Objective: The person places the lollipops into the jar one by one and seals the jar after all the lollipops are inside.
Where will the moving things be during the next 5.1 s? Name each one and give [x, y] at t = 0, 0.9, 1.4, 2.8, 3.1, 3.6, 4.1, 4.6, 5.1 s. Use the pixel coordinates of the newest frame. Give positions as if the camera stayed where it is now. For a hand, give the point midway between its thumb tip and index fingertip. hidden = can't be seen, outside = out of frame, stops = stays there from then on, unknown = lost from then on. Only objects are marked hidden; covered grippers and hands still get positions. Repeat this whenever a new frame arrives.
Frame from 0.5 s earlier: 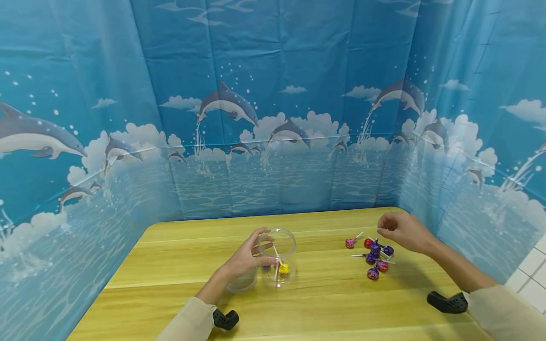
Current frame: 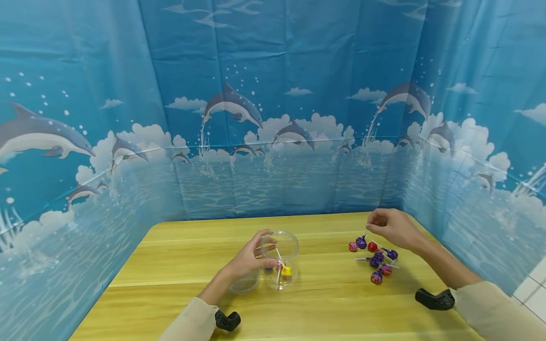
purple lollipop: [361, 242] [314, 228] [289, 229] [292, 265] stops
right hand: [374, 226] [332, 213] [305, 214] [293, 244] [295, 238] [310, 232] [334, 231] [360, 240] [386, 256]

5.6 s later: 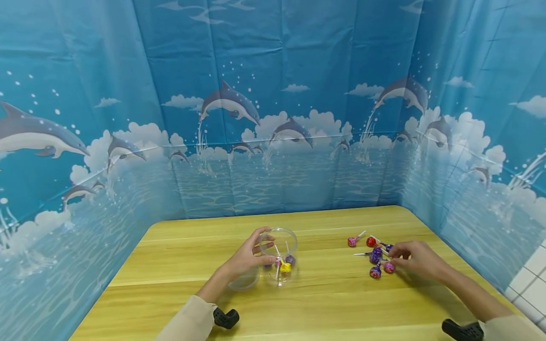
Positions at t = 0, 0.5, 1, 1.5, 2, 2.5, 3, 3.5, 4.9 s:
purple lollipop: [375, 259] [375, 259] [377, 260] [378, 259] [370, 250] [357, 242] [339, 234] [326, 232] [272, 248]
right hand: [398, 260] [405, 265] [407, 264] [407, 254] [399, 246] [385, 236] [367, 228] [354, 224] [294, 235]

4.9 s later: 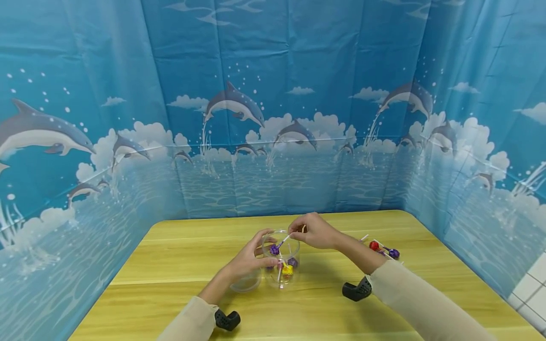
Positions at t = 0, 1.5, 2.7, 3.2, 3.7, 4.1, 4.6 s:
purple lollipop: [275, 250] [276, 271] stops
right hand: [297, 237] [295, 241] [333, 232] [352, 234] [373, 240] [392, 248] [409, 259]

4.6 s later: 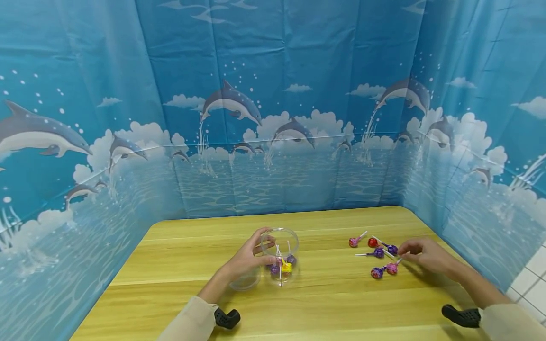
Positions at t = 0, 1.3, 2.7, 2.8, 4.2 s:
pink lollipop: [392, 269] [386, 262] [359, 232] [356, 230] [289, 234]
right hand: [407, 255] [412, 259] [386, 229] [383, 227] [313, 224]

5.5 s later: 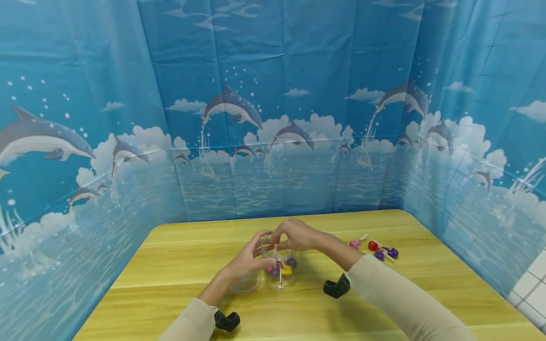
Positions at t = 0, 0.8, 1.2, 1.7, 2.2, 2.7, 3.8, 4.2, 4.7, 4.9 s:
purple and pink lollipop: [379, 277] [379, 277] [379, 277] [379, 277] [379, 277] [379, 277] [379, 277] [374, 275] [369, 268] [368, 262]
right hand: [281, 247] [288, 240] [298, 237] [315, 233] [340, 231] [363, 239] [388, 268] [391, 271] [389, 261] [388, 256]

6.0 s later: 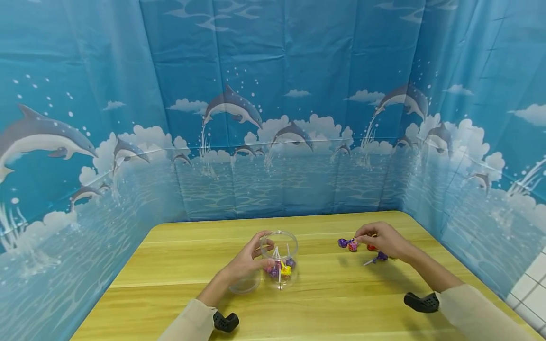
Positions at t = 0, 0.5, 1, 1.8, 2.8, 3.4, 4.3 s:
purple and pink lollipop: [343, 243] [324, 233] [289, 231] [269, 252] [271, 255] stops
right hand: [363, 238] [346, 230] [311, 225] [276, 243] [295, 233] [316, 227] [355, 237]

